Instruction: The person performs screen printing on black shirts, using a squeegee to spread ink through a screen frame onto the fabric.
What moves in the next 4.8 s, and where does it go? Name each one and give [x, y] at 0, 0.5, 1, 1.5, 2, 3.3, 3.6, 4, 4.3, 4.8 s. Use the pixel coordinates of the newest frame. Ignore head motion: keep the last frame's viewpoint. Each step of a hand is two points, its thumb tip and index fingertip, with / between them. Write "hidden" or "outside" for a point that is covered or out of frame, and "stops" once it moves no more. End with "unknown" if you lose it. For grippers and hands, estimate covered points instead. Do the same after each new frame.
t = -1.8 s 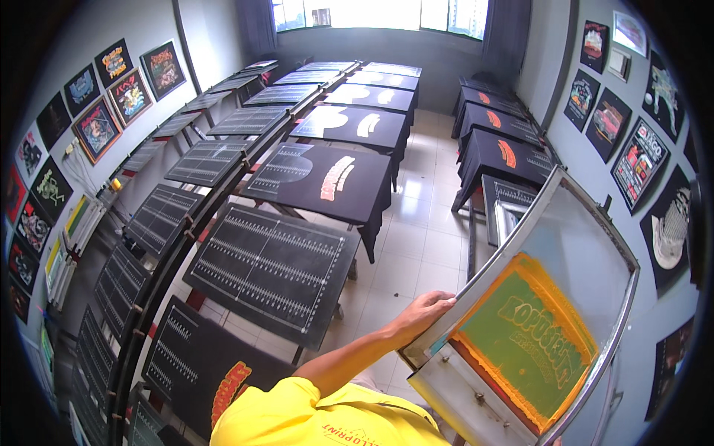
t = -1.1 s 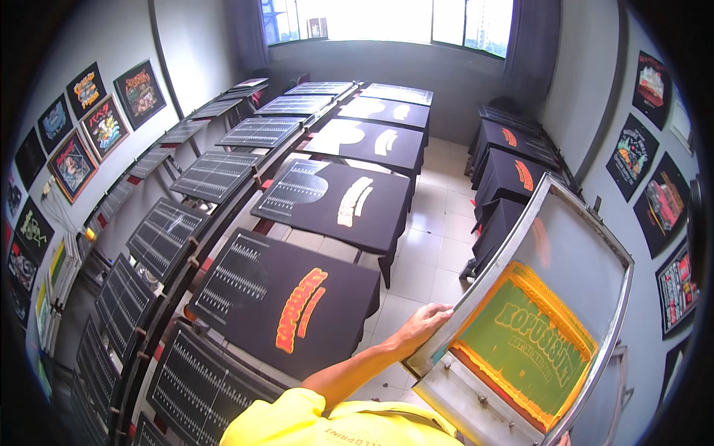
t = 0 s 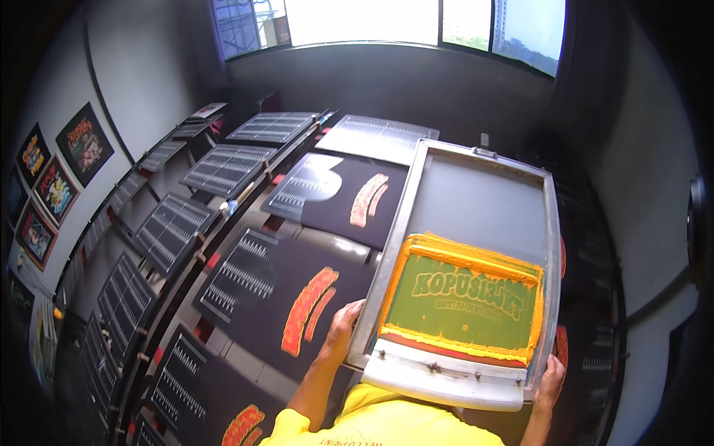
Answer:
metal screen printing frame with yellow ink and squeegee: [469, 268] [482, 154] outside hidden hidden hidden outside outside outside outside
left hand: [356, 305]/[372, 303] [409, 184]/[418, 187] outside unknown
right hand: [552, 358]/[546, 356] [566, 206]/[560, 213] [581, 19]/[584, 26] unknown

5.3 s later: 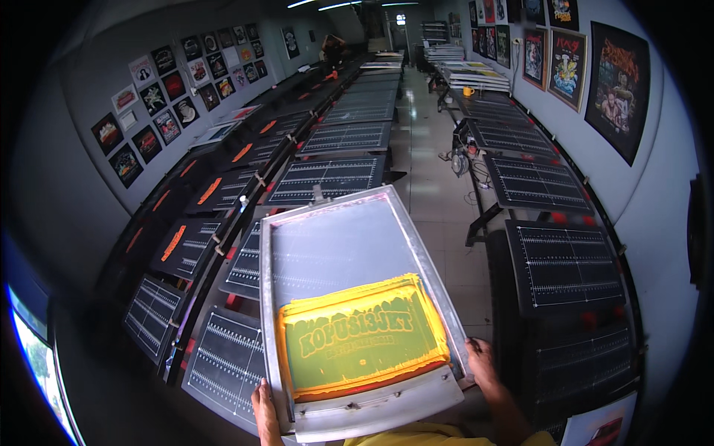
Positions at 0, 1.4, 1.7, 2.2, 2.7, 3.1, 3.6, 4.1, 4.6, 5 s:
metal screen printing frame with yellow ink and squeegee: [351, 303] [375, 149] [378, 132] [390, 101] [391, 85] [391, 78] [393, 69] [394, 64] [397, 57] [396, 57]
left hand: [260, 383]/[262, 386] [329, 202]/[333, 208] [335, 180]/[340, 187] [353, 124]/[351, 131] [362, 98]/[366, 106] [366, 88]/[370, 95] [374, 75]/[376, 80] [379, 70]/[381, 74] [384, 63]/[385, 66] [387, 61]/[387, 64]
right hand: [466, 340]/[464, 341] [442, 160]/[441, 165] [437, 140]/[437, 143] [437, 111]/[437, 116] [429, 91]/[430, 95] [424, 82]/[424, 85] [421, 75]/[421, 78] [419, 68]/[419, 70] [419, 60]/[420, 62] [416, 58]/[416, 61]

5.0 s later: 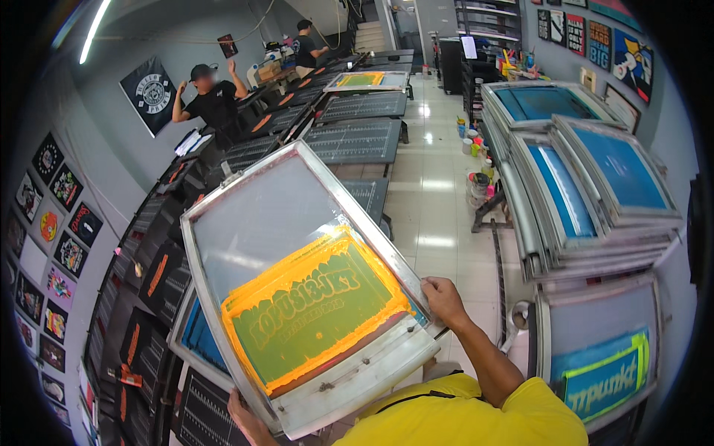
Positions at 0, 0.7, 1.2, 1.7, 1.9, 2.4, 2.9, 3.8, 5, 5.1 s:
metal screen printing frame with yellow ink and squeegee: [299, 284] [316, 181] [342, 131] [368, 92] [375, 82] [387, 66] [396, 58] [404, 52] [400, 49] [398, 50]
left hand: [230, 390]/[241, 384] [282, 263]/[289, 267] [316, 173]/[318, 188] [335, 121]/[339, 125] [340, 108]/[343, 113] [354, 81]/[355, 86] [376, 69]/[377, 73] [391, 59]/[390, 63] [398, 55]/[396, 59] [396, 55]/[395, 58]
right hand: [424, 280]/[422, 287] [403, 169]/[402, 176] [405, 127]/[404, 133] [421, 96]/[421, 102] [424, 87]/[424, 93] [428, 74]/[427, 78] [431, 64]/[431, 67] [434, 56]/[434, 59] [426, 50]/[427, 52] [424, 50]/[425, 53]

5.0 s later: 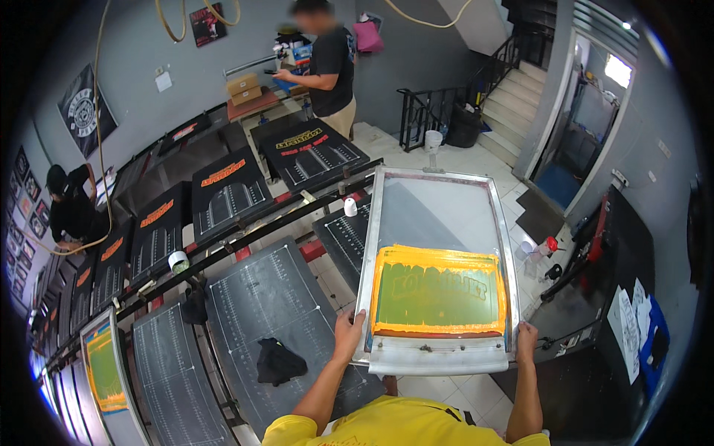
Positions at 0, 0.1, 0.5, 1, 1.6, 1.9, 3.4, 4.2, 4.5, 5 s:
metal screen printing frame with yellow ink and squeegee: [437, 265] [434, 257] [436, 249] [437, 253] [435, 253] [430, 250] [438, 240] [429, 241] stops
left hand: [361, 312]/[357, 310] [363, 305]/[359, 304] [369, 297]/[364, 296] [379, 296]/[364, 296] [339, 315]/[320, 309] [302, 352]/[282, 347] [308, 344]/[285, 338] unknown
right hand: [521, 322]/[516, 327] [519, 313]/[516, 316] [520, 294]/[518, 303] [519, 294]/[514, 301] [521, 291]/[515, 296] [512, 298]/[511, 300] [537, 259]/[519, 268] [533, 276]/[515, 285] [518, 319]/[508, 326] [511, 327]/[505, 333]

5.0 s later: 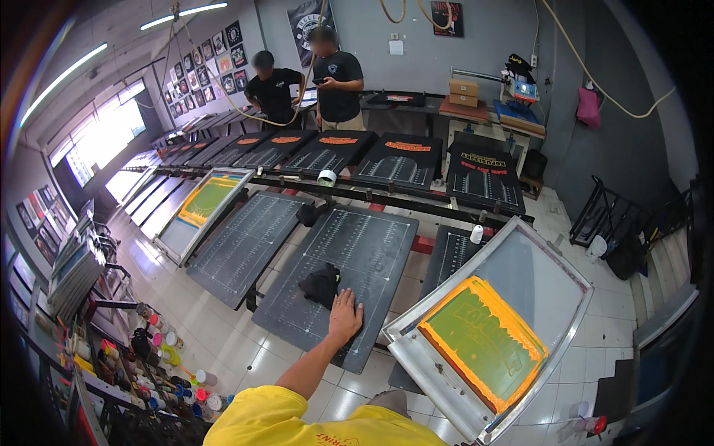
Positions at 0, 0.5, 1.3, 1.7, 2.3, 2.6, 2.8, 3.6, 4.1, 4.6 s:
right hand: [473, 437]/[467, 438] [472, 435]/[467, 436] [469, 437]/[467, 437] [467, 440]/[466, 439] [463, 439]/[464, 438] [461, 439]/[463, 437] [459, 439]/[462, 437] [459, 444]/[455, 445] stops

